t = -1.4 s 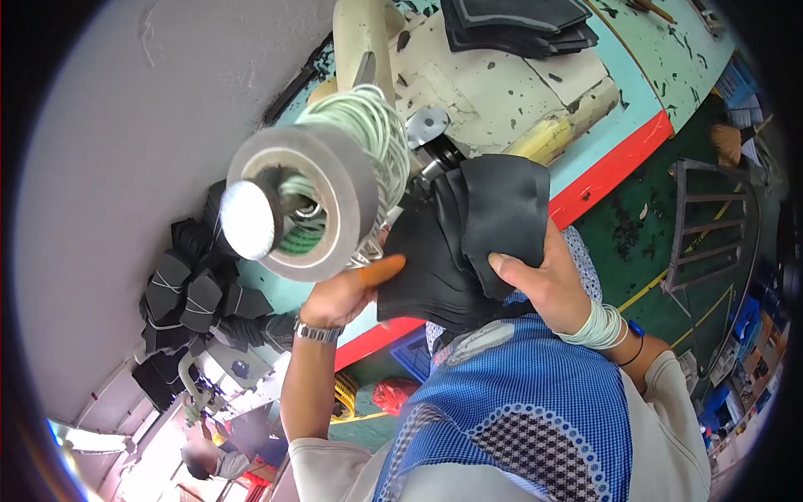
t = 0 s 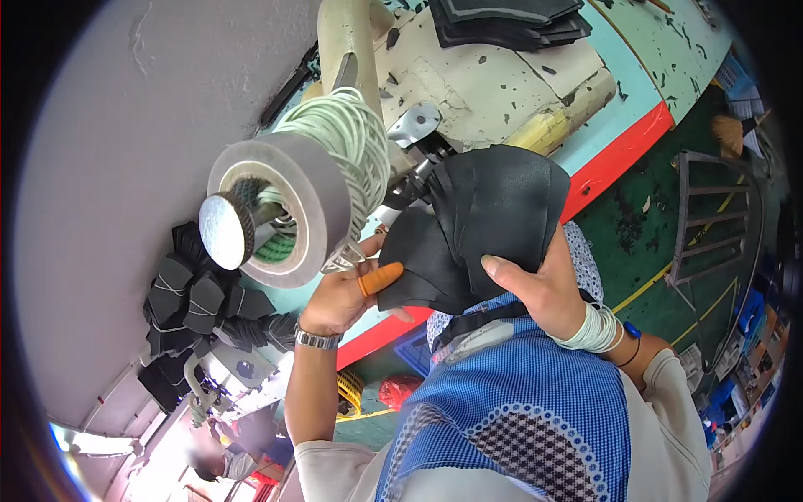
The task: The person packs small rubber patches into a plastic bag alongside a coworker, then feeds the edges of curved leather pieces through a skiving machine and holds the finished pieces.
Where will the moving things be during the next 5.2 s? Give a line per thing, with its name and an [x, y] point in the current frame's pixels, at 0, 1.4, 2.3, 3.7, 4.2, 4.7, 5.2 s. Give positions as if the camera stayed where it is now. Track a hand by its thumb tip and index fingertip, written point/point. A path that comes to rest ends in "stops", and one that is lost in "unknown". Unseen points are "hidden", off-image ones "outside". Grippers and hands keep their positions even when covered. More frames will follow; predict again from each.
stack of black leather pieces: [474, 232] [590, 306] [669, 200] [700, 173] [723, 173] [709, 132] [705, 136]
left hand: [393, 232]/[417, 247] [597, 316]/[601, 266] [702, 207]/[681, 150] [738, 202]/[717, 131] [725, 185]/[694, 136] [712, 145]/[673, 103] [707, 152]/[667, 111]
right hand: [493, 263]/[511, 206] [594, 294]/[544, 295] [672, 227]/[635, 202] [685, 162]/[656, 189] outside [580, 5]/outside outside

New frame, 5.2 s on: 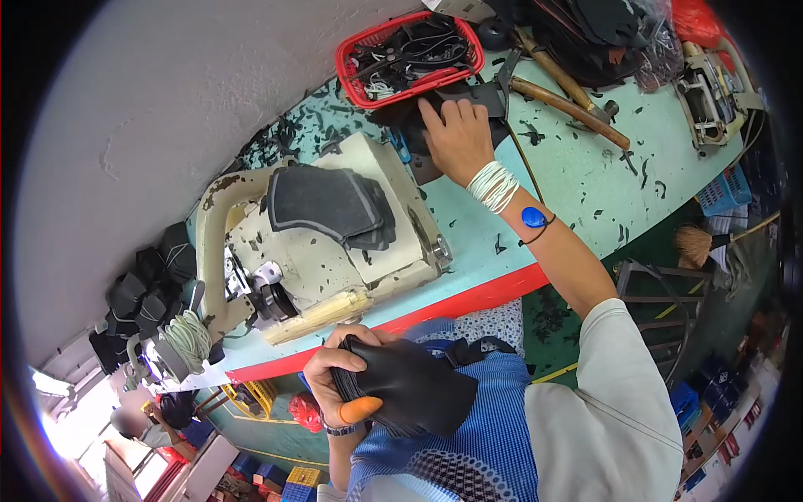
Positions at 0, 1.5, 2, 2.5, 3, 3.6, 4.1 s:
stack of black leather pieces: [408, 387] [291, 424] [284, 414] [288, 411] [296, 414] [288, 419] [258, 405]
small blue-handled tool: [400, 147] [350, 358] [281, 338] [277, 331] [276, 326] hidden hidden
left hand: [387, 401]/[358, 365] [276, 437]/[274, 407] [254, 430]/[260, 397] [261, 428]/[264, 396] [272, 432]/[270, 401] [244, 435]/[256, 394] [236, 415]/[229, 388]
right hand: [437, 135]/[430, 110] [380, 325]/[373, 320] [283, 331]/[290, 332] [280, 328]/[286, 329] [280, 333]/[285, 330] [484, 229]/[485, 225] [287, 398]/[283, 377]

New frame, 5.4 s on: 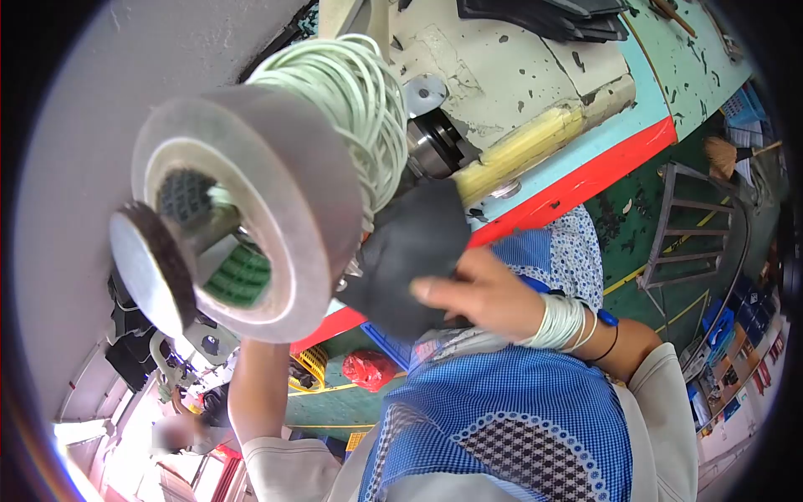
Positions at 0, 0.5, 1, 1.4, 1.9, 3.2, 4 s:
stack of black leather pieces: [408, 257] [414, 243] [426, 233] [420, 248] [430, 235] [439, 310] [418, 267]
left hand: [356, 222]/[366, 211] [349, 216]/[356, 202] [359, 203]/[362, 192] [367, 203]/[367, 204] [370, 203]/[373, 200] [409, 291]/[339, 215] [386, 247]/[381, 225]
right hand: [419, 289]/[408, 290] [420, 263]/[402, 262] [435, 254]/[413, 250] [429, 278]/[412, 271] [446, 258]/[427, 251] [487, 322]/[440, 317] [449, 301]/[442, 290]

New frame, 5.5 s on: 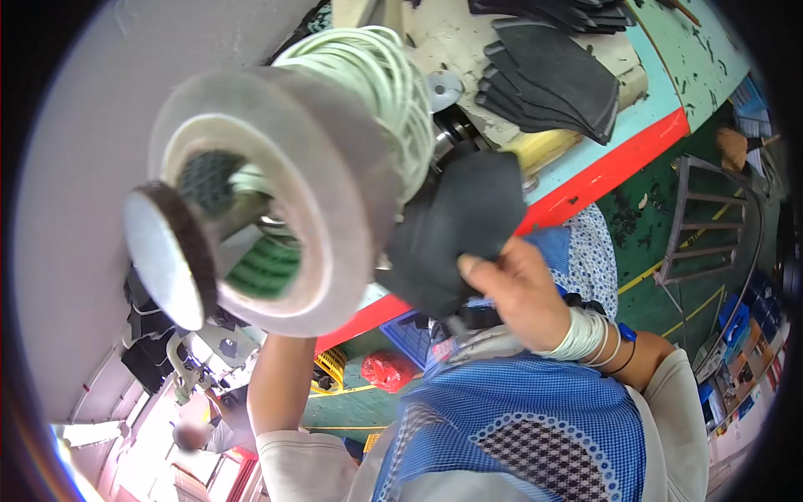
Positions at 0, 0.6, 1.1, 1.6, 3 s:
stack of black leather pieces: [452, 232] [435, 257] [467, 217] [434, 257] [453, 245]
left hand: [374, 200]/[378, 188] [392, 221]/[395, 209] [374, 204]/[379, 191] [387, 216]/[392, 209] [374, 214]/[376, 208]
right hand: [458, 265]/[444, 259] [452, 295]/[438, 280] [470, 258]/[462, 235] [452, 298]/[440, 280] [468, 289]/[456, 262]

